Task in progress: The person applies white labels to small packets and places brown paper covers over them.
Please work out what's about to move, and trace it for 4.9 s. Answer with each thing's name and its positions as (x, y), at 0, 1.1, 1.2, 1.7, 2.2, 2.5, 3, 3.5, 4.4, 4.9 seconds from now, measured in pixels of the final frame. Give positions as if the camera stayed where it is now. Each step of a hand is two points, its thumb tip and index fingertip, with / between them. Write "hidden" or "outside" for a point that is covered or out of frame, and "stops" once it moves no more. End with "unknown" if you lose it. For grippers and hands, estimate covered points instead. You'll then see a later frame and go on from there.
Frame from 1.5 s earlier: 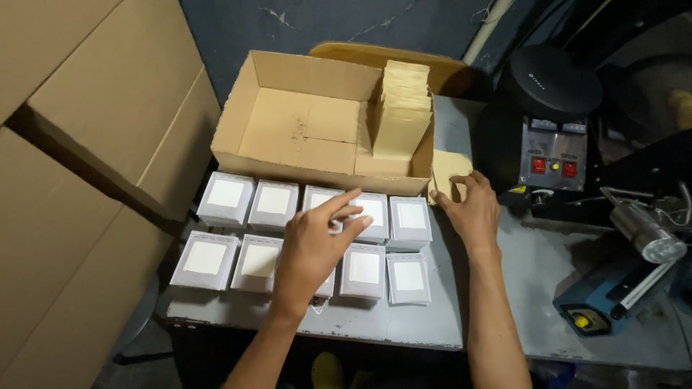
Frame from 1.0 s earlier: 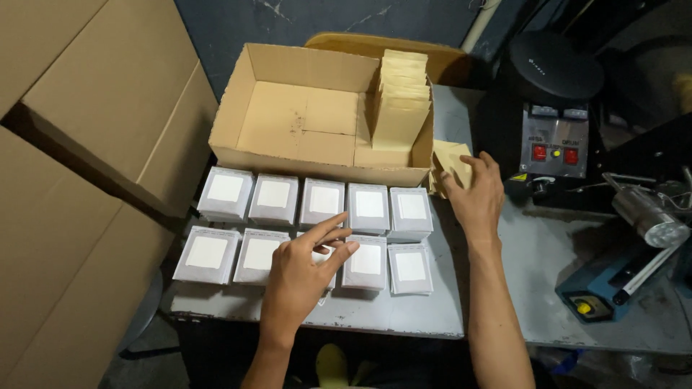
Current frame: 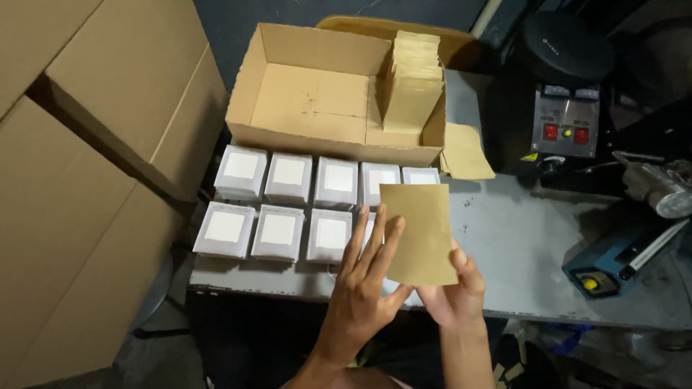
brown paper envelope: (417, 234) (365, 251) (365, 248) (359, 233) (355, 237) (355, 238) (356, 239) (361, 238) (366, 248) (372, 257)
left hand: (415, 273)/(399, 221) (335, 255)/(330, 230) (333, 252)/(334, 238) (342, 249)/(332, 240) (329, 235)/(330, 236) (325, 229)/(328, 239) (327, 229)/(327, 244) (332, 238)/(332, 238) (336, 243)/(333, 253) (338, 249)/(339, 245)
right hand: (458, 249)/(421, 218) (428, 247)/(420, 228) (402, 251)/(417, 221) (391, 248)/(405, 219) (396, 239)/(396, 232) (395, 243)/(411, 233) (393, 249)/(400, 232) (392, 244)/(396, 255) (400, 250)/(393, 247) (402, 270)/(388, 254)

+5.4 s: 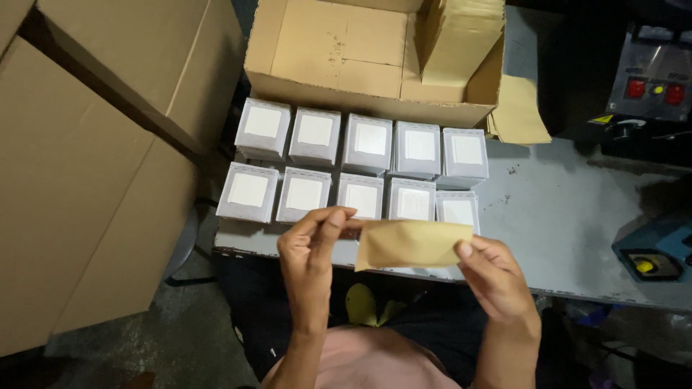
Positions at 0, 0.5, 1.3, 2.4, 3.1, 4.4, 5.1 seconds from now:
brown paper envelope: (414, 244) (429, 228) (399, 223) (349, 186) (359, 189) (376, 200) (384, 204)
small white packet: (457, 214) (457, 214) (457, 214) (465, 210) (488, 218) (436, 231) hidden
left hand: (341, 214)/(353, 212) (378, 241)/(372, 224) (377, 252)/(347, 178) (376, 202)/(318, 156) (364, 191)/(329, 163) (389, 212)/(349, 170) (391, 217)/(364, 172)
right hand: (460, 247)/(436, 238) (478, 231)/(450, 211) (416, 283)/(414, 233) (451, 227)/(498, 206) (476, 236)/(498, 233) (440, 236)/(443, 232) (418, 242)/(442, 220)

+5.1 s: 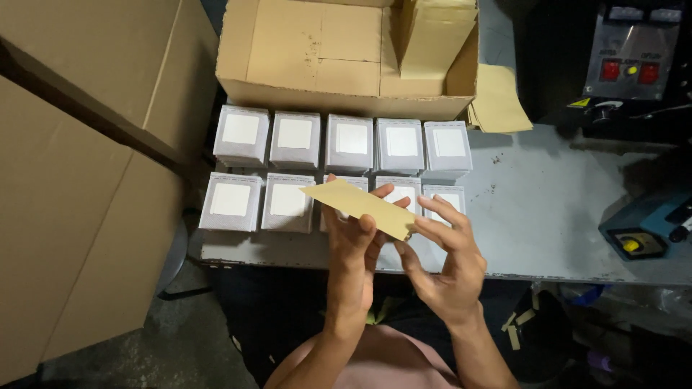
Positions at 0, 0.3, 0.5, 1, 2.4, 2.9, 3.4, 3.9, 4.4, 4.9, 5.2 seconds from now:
brown paper envelope: (361, 206) (388, 222) (437, 200) (385, 200) (444, 43) stops
brown paper envelope: (500, 98) (500, 98) (500, 98) (500, 98) (500, 98) (500, 98) (500, 98) (500, 98) (500, 98) (500, 98) (502, 82)
left hand: (366, 221)/(341, 175) (360, 224)/(377, 190) (380, 231)/(366, 182) (361, 214)/(359, 200) (415, 32)/(418, 19) (405, 34)/(407, 2) (401, 39)/(404, 8) (406, 42)/(405, 6) (421, 49)/(413, 22) (398, 141)/(389, 122) (414, 154)/(408, 134)
right hand: (398, 242)/(419, 219) (412, 238)/(421, 227) (473, 210)/(480, 208) (408, 237)/(403, 223) (483, 34)/(483, 31) (471, 34)/(483, 30) (468, 32)/(481, 30) (484, 18)/(501, 13) (483, 93)/(513, 77) (484, 97)/(526, 65) (483, 104)/(527, 76)

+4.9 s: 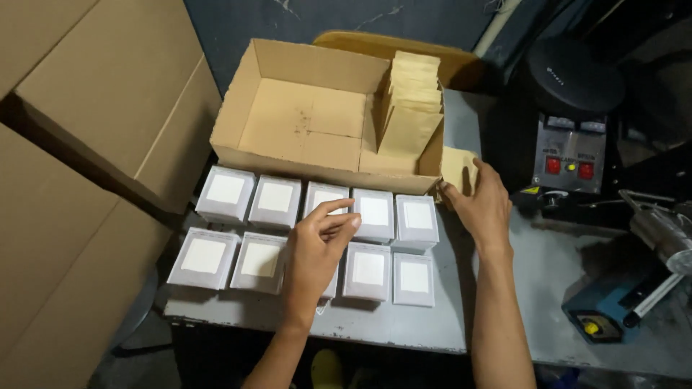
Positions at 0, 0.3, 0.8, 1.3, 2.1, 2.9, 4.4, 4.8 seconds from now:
brown paper envelope: (458, 171) (452, 172) (454, 170) (472, 166) (331, 210) (362, 239) (327, 230) (332, 234)
left hand: (359, 220)/(354, 201) (372, 234)/(369, 213) (375, 243)/(372, 226) (377, 248)/(374, 230) (332, 223)/(340, 234) (365, 256)/(357, 242) (312, 231)/(321, 242) (312, 234)/(322, 246)
right hand: (443, 183)/(478, 159) (444, 188)/(482, 167) (436, 192)/(480, 169) (465, 176)/(507, 154) (380, 219)/(388, 186) (398, 206)/(406, 183) (385, 220)/(399, 200) (382, 222)/(395, 214)

